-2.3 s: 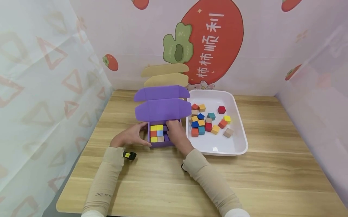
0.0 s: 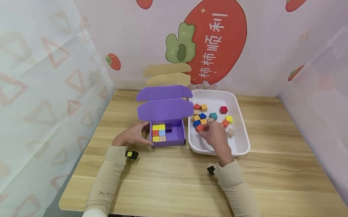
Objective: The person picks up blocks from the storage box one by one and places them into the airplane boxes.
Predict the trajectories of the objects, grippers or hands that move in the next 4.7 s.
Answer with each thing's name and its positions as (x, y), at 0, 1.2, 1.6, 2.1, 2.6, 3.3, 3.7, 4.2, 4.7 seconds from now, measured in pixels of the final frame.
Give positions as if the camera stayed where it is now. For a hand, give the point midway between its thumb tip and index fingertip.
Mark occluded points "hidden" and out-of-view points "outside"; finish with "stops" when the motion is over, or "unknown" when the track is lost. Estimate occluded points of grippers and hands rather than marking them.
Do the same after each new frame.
red-orange cube: (200, 128) (169, 132) stops
orange cube: (218, 129) (218, 129) (218, 129) (218, 129) (217, 128) (218, 127) (205, 123) (178, 128) (170, 135)
right hand: (200, 131) (169, 133) (169, 133) (186, 124) (217, 129) (218, 128) (206, 124) (179, 130) (170, 136)

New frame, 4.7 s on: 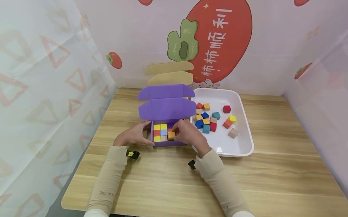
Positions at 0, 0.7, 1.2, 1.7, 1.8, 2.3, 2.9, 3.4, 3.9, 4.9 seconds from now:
natural wood cube: (233, 133) (233, 133) (233, 133) (233, 133) (233, 133) (232, 133) (223, 126) (194, 121) (177, 124) (176, 126)
right hand: (172, 136) (173, 140) (179, 132) (221, 126) (227, 129) (233, 136) (223, 127) (194, 123) (177, 127) (174, 127)

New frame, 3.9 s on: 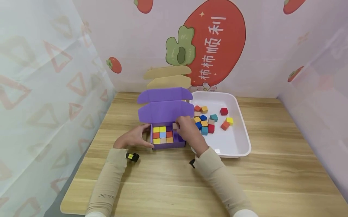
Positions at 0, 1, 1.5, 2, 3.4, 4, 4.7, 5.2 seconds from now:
teal cube: (214, 118) (214, 118) (214, 118) hidden (208, 113) (184, 124) (175, 132) (174, 135)
right hand: (175, 129) (173, 129) (178, 126) (207, 114) (208, 115) (184, 126) (175, 134) (175, 132)

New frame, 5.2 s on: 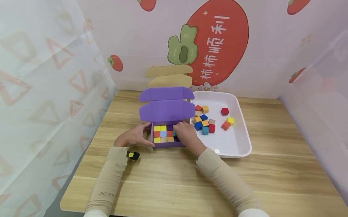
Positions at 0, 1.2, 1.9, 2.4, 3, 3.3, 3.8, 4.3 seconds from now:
natural wood cube: (212, 122) (212, 122) (211, 121) (205, 121) (184, 132) (178, 135) (177, 136) (177, 138)
right hand: (176, 132) (216, 121) (212, 123) (207, 123) (185, 135) (180, 138) stops

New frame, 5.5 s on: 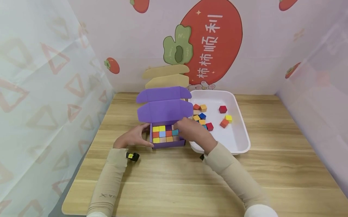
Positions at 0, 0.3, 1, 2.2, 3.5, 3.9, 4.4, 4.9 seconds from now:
purple cardboard box: (166, 121) (166, 121) (166, 121) (127, 116) (132, 95) stops
yellow cardboard box: (167, 80) (167, 80) (167, 80) (167, 80) (167, 80) (167, 80) (172, 87) (174, 88)
left hand: (154, 135) (154, 135) (154, 135) (118, 133) (124, 109) (151, 107) (161, 100) (161, 98)
right hand: (176, 135) (187, 131) (234, 131) (233, 133) stops

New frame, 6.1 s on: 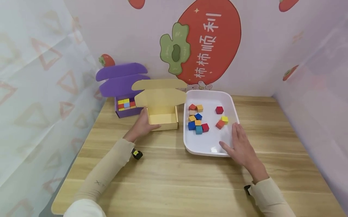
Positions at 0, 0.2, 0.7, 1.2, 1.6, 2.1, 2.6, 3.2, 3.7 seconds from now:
yellow cardboard box: (162, 107) (158, 111) (154, 121) (155, 122) (158, 122) (162, 122) stops
left hand: (152, 114) (150, 119) (148, 132) (140, 133) (144, 133) (148, 134) (150, 133) stops
right hand: (228, 134) (228, 134) (228, 134) (228, 134) (227, 134) (227, 135) (218, 131) (206, 129) (206, 127)

